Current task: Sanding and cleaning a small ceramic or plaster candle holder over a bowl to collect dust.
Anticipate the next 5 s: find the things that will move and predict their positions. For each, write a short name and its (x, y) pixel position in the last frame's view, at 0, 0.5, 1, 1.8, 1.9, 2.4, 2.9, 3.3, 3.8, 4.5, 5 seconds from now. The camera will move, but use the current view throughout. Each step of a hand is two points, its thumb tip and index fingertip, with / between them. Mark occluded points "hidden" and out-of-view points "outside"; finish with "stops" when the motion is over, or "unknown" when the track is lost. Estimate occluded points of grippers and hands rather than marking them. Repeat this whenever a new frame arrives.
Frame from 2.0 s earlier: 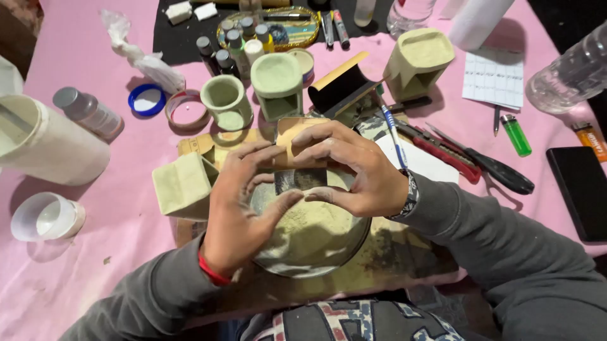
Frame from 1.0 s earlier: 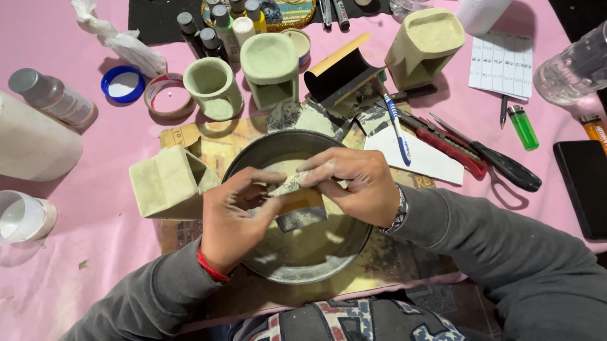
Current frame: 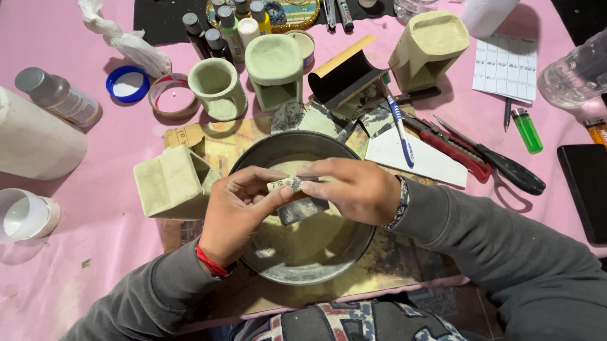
small piece of sandpaper: (298, 197) (297, 187) (296, 196) (298, 190) (297, 190) (296, 190) (298, 194) (299, 184) (299, 185) (289, 203) (288, 220)
square cream plaster candle holder: (176, 184) (176, 184) (176, 184) (176, 184) (176, 184) (176, 184) (176, 184) (176, 184) (170, 182) (229, 198) (238, 211)
left hand: (286, 193)/(288, 183) (284, 194)/(287, 179) (292, 201)/(289, 184) (288, 199)/(290, 185) (288, 199)/(290, 185) (291, 206)/(286, 184) (288, 203)/(284, 191) (208, 215)/(132, 156) (192, 211)/(148, 164) (254, 260)/(219, 148) (250, 276)/(230, 157)
right hand: (329, 192)/(304, 185) (319, 184)/(309, 177) (312, 199)/(303, 185) (316, 193)/(305, 175) (318, 193)/(307, 178) (310, 203)/(295, 172) (315, 194)/(308, 193) (324, 177)/(321, 178) (321, 173)/(318, 175) (322, 225)/(294, 211) (339, 254)/(299, 217)

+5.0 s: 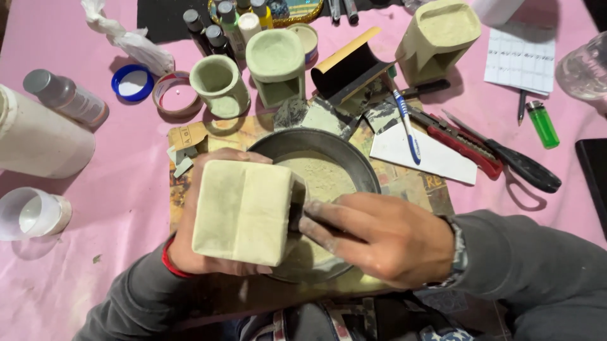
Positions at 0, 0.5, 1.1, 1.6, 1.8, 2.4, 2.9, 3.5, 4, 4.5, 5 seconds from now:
small piece of sandpaper: (298, 222) (305, 225) (312, 229) (311, 226) (310, 225) (307, 220) (295, 217) (287, 218) hidden hidden hidden
square cream plaster candle holder: (249, 212) (262, 214) (258, 212) (267, 219) (252, 211) (250, 211) (247, 210) (240, 207) (255, 211) (265, 215) (255, 217)
left hand: (260, 278)/(240, 158) (275, 272)/(259, 166) (269, 274)/(252, 162) (281, 275)/(265, 174) (266, 274)/(246, 158) (265, 265)/(241, 159) (266, 270)/(237, 159) (267, 272)/(233, 155) (276, 277)/(251, 163) (282, 276)/(261, 167) (274, 282)/(253, 165)
right hand: (350, 257)/(310, 219) (342, 261)/(319, 239) (347, 262)/(313, 234) (331, 257)/(327, 242) (342, 256)/(311, 229) (344, 256)/(307, 227) (348, 249)/(303, 224) (336, 242)/(298, 221) (332, 240)/(305, 224) (328, 237)/(320, 226) (342, 252)/(317, 219)

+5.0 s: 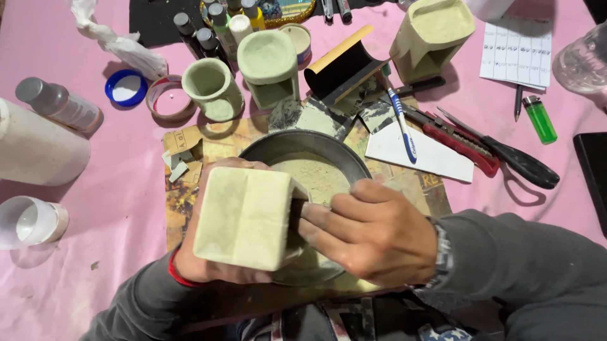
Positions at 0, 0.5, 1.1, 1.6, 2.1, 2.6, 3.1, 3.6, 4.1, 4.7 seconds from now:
square cream plaster candle holder: (249, 219) (261, 215) (259, 212) (256, 212) (242, 201) (253, 208) (260, 212) (249, 206) (259, 209) (249, 201)
left hand: (268, 283)/(245, 167) (275, 278)/(263, 173) (273, 274)/(260, 169) (274, 275)/(256, 170) (266, 266)/(237, 156) (271, 269)/(256, 165) (270, 274)/(257, 166) (268, 270)/(246, 161) (276, 275)/(262, 166) (267, 266)/(246, 158)
right hand: (335, 252)/(309, 219) (326, 242)/(321, 232) (324, 245)/(313, 235) (325, 245)/(322, 235) (330, 239)/(301, 222) (322, 240)/(306, 230) (320, 246)/(310, 235) (327, 234)/(307, 216) (331, 234)/(315, 222) (333, 244)/(307, 224)

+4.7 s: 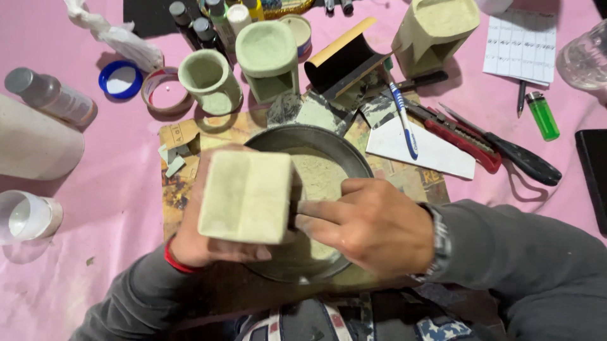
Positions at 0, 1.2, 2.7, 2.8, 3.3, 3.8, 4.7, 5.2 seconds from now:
small piece of sandpaper: (294, 214) hidden (322, 172) (320, 167) (314, 192) hidden hidden hidden
square cream plaster candle holder: (249, 197) (273, 197) (261, 196) (261, 193) (262, 193) (265, 214) stops
left hand: (266, 262)/(245, 154) (253, 235)/(261, 150) (211, 214)/(261, 161) (210, 202)/(262, 162) (219, 176)/(261, 164) (240, 214)/(275, 178) (252, 209)/(285, 183) (256, 209)/(282, 177)
right hand: (333, 240)/(307, 220) (364, 189)/(329, 185) (359, 169)/(334, 165) (357, 167)/(333, 159) (354, 192)/(328, 189) (325, 236)/(297, 221) (319, 235)/(303, 227) (311, 223)/(295, 208)

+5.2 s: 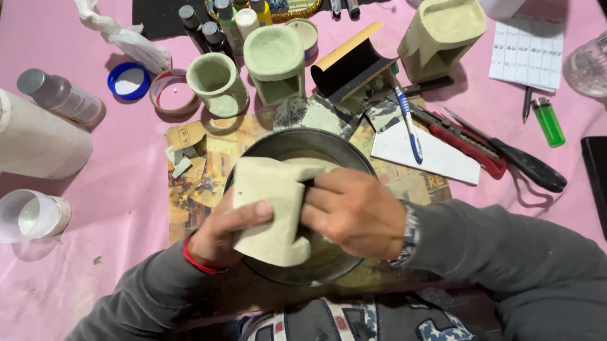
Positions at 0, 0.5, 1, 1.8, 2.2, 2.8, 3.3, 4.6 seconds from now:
square cream plaster candle holder: (274, 210) (272, 212) (275, 213) (269, 210) (273, 211) (268, 208) (259, 205) (257, 209)
left hand: (261, 207)/(287, 176) (258, 208)/(286, 179) (266, 209)/(293, 184) (256, 211)/(283, 172) (261, 210)/(284, 174) (254, 211)/(279, 172) (248, 207)/(274, 169) (240, 209)/(269, 170)
right hand: (316, 221)/(301, 206) (324, 227)/(317, 224) (316, 231)/(303, 219) (329, 217)/(310, 207) (308, 217)/(303, 208) (310, 208)/(305, 200) (330, 216)/(307, 207) (331, 211)/(302, 193)

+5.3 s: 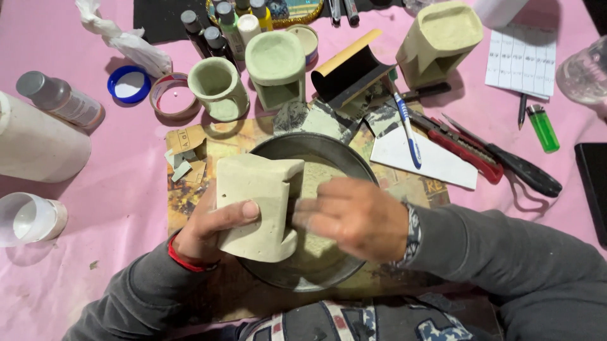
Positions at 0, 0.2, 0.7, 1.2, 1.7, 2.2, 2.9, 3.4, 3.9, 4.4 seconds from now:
small piece of sandpaper: hidden hidden hidden hidden hidden (319, 173) (305, 143) (299, 148) (307, 155) (288, 216)
square cream plaster candle holder: (258, 207) (260, 208) (263, 208) (265, 208) (272, 210) (250, 210) (275, 195) (259, 183) (256, 182) (237, 201)
left hand: (246, 208)/(272, 172) (247, 209)/(271, 174) (255, 205)/(277, 177) (253, 207)/(280, 175) (261, 208)/(284, 175) (206, 190)/(275, 166) (220, 205)/(272, 192) (200, 148)/(270, 160) (251, 209)/(268, 180) (207, 253)/(232, 158)
right hand: (314, 219)/(302, 215) (317, 234)/(300, 222) (318, 213)/(305, 201) (322, 229)/(300, 212) (310, 237)/(303, 229) (356, 182)/(332, 178) (327, 145)/(304, 140) (323, 149)/(302, 142) (312, 167)/(297, 150) (340, 215)/(314, 197)

